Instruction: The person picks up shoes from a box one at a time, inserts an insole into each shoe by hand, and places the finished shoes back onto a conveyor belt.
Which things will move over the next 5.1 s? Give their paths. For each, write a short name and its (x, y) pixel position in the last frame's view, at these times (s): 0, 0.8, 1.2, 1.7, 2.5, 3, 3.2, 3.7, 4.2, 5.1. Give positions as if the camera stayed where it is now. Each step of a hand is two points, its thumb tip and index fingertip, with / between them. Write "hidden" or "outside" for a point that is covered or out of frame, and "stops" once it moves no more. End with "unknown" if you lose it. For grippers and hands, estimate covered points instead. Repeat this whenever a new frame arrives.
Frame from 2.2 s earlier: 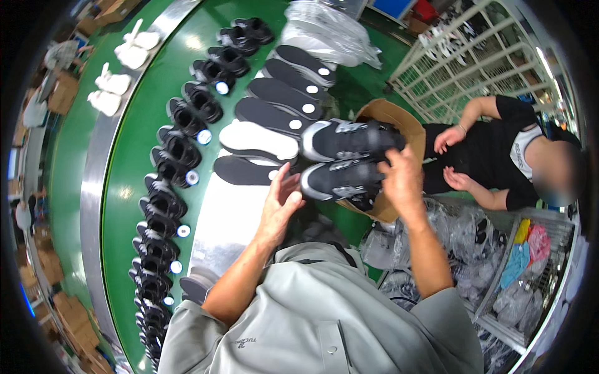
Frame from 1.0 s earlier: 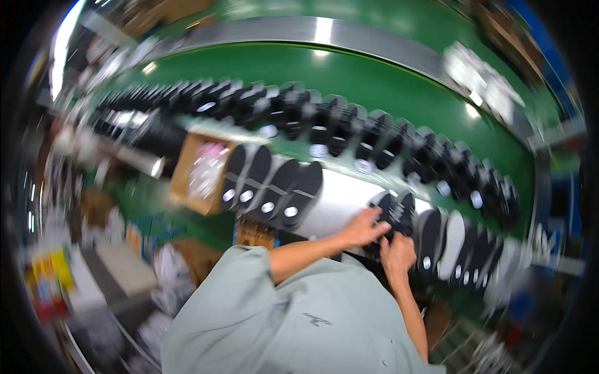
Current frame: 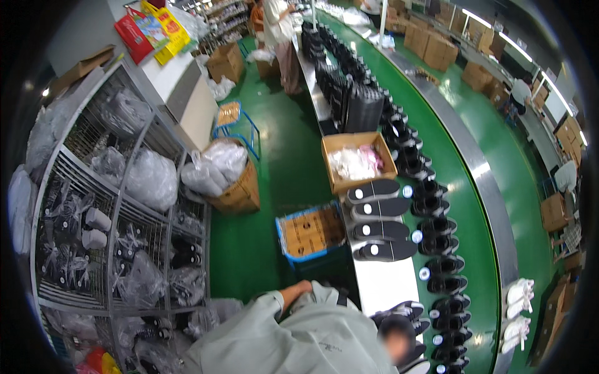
pair of black and grey sneakers: (404, 320) (406, 319) (401, 323) (396, 319) (395, 314) (408, 322) (428, 363) outside outside outside
left hand: (321, 287)/(313, 295) (312, 286)/(304, 284) (330, 275)/(328, 275) (375, 318)/(394, 298) (375, 315)/(399, 300) (406, 299)/(413, 294) (413, 323)/(423, 319) outside outside outside
right hand: (395, 331)/(397, 339) (394, 330)/(395, 339) (396, 333)/(398, 340) (388, 332)/(389, 339) (380, 323)/(378, 326) (393, 332)/(391, 335) (406, 372)/outside outside outside outside

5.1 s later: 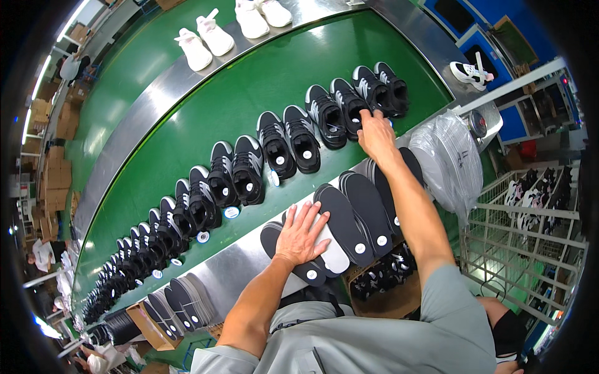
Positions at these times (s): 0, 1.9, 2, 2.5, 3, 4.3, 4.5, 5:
left hand: (328, 241)/(326, 214) (351, 226)/(348, 197) (351, 225)/(348, 197) (351, 227)/(350, 199) (347, 228)/(346, 200) (350, 226)/(349, 198) (351, 224)/(350, 196) (348, 227)/(345, 199)
right hand: (360, 130)/(362, 119) (370, 191)/(373, 174) (370, 191)/(373, 174) (370, 195)/(375, 175) (364, 200)/(372, 181) (367, 198)/(375, 178) stops

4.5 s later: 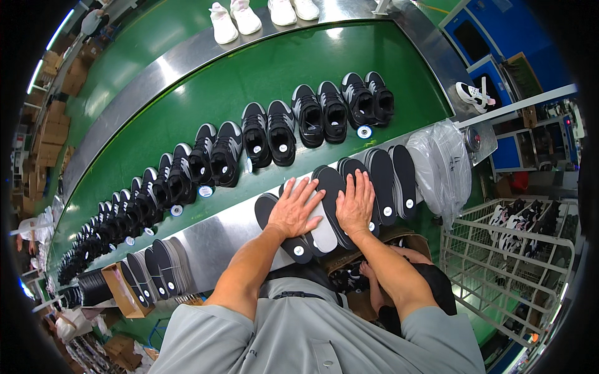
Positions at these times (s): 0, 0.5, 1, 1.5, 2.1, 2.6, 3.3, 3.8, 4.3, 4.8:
pair of black and grey sneakers: hidden hidden hidden hidden hidden hidden hidden (433, 303) (433, 303) (419, 299)
right hand: (339, 195)/(349, 176) (340, 192)/(345, 175) (343, 188)/(348, 172) (345, 188)/(350, 172) (346, 189)/(351, 172) (347, 189)/(353, 172) (343, 191)/(351, 173) (335, 190)/(347, 173) (391, 289)/(394, 288) (421, 321)/(435, 310)

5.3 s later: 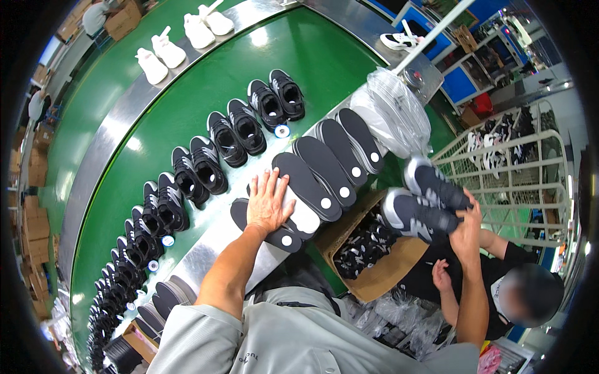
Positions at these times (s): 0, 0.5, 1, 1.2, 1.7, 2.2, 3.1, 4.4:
pair of black and grey sneakers: (426, 199) (319, 60) (313, 73) (295, 82) stops
right hand: (446, 217)/(451, 208) (334, 67)/(342, 66) (323, 74)/(333, 70) (301, 143)/(301, 126) (305, 175)/(302, 152) (302, 180)/(293, 160) (304, 177)/(296, 157) (279, 191)/(279, 169)

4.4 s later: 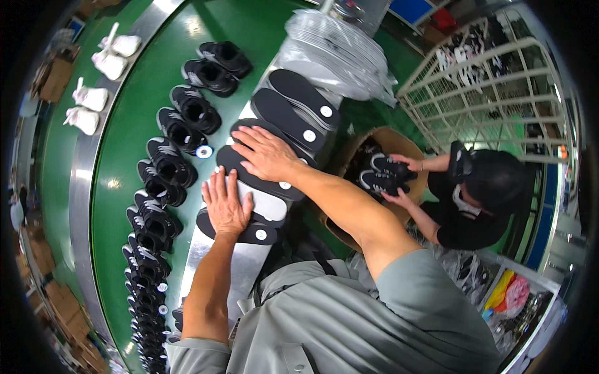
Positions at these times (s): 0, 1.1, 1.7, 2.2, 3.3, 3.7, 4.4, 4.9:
pair of black and grey sneakers: (387, 175) (401, 188) (242, 16) (245, 38) (227, 46) stops
left hand: (248, 193)/(231, 171) (251, 187)/(234, 166) (261, 189)/(244, 166) (266, 191)/(250, 169) (261, 184)/(245, 162) (257, 179)/(241, 157) (260, 176)/(244, 154) (266, 176)/(250, 154)
right hand: (244, 165)/(236, 144) (427, 196)/(428, 184) (264, 19)/(269, 18) (252, 39)/(264, 34) (256, 150)/(252, 123) (254, 148)/(249, 120) (256, 143)/(251, 118) unknown

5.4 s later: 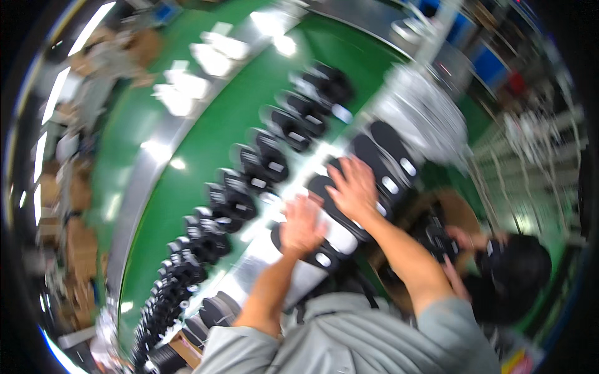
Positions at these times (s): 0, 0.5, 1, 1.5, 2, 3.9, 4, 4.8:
pair of black and grey sneakers: (440, 241) (440, 241) (439, 266) (424, 223) (364, 47) (348, 68) stops
left hand: (325, 223)/(315, 200) (315, 214)/(308, 190) (319, 210)/(312, 187) (326, 216)/(318, 191) (336, 220)/(327, 196) (341, 208)/(333, 182) (342, 207)/(333, 182) unknown
right hand: (332, 190)/(334, 168) (394, 261)/(398, 256) (456, 283)/(460, 269) (443, 242)/(449, 226) (379, 53)/(386, 51) (342, 179)/(339, 157) (343, 179)/(339, 157) (346, 175)/(342, 153)

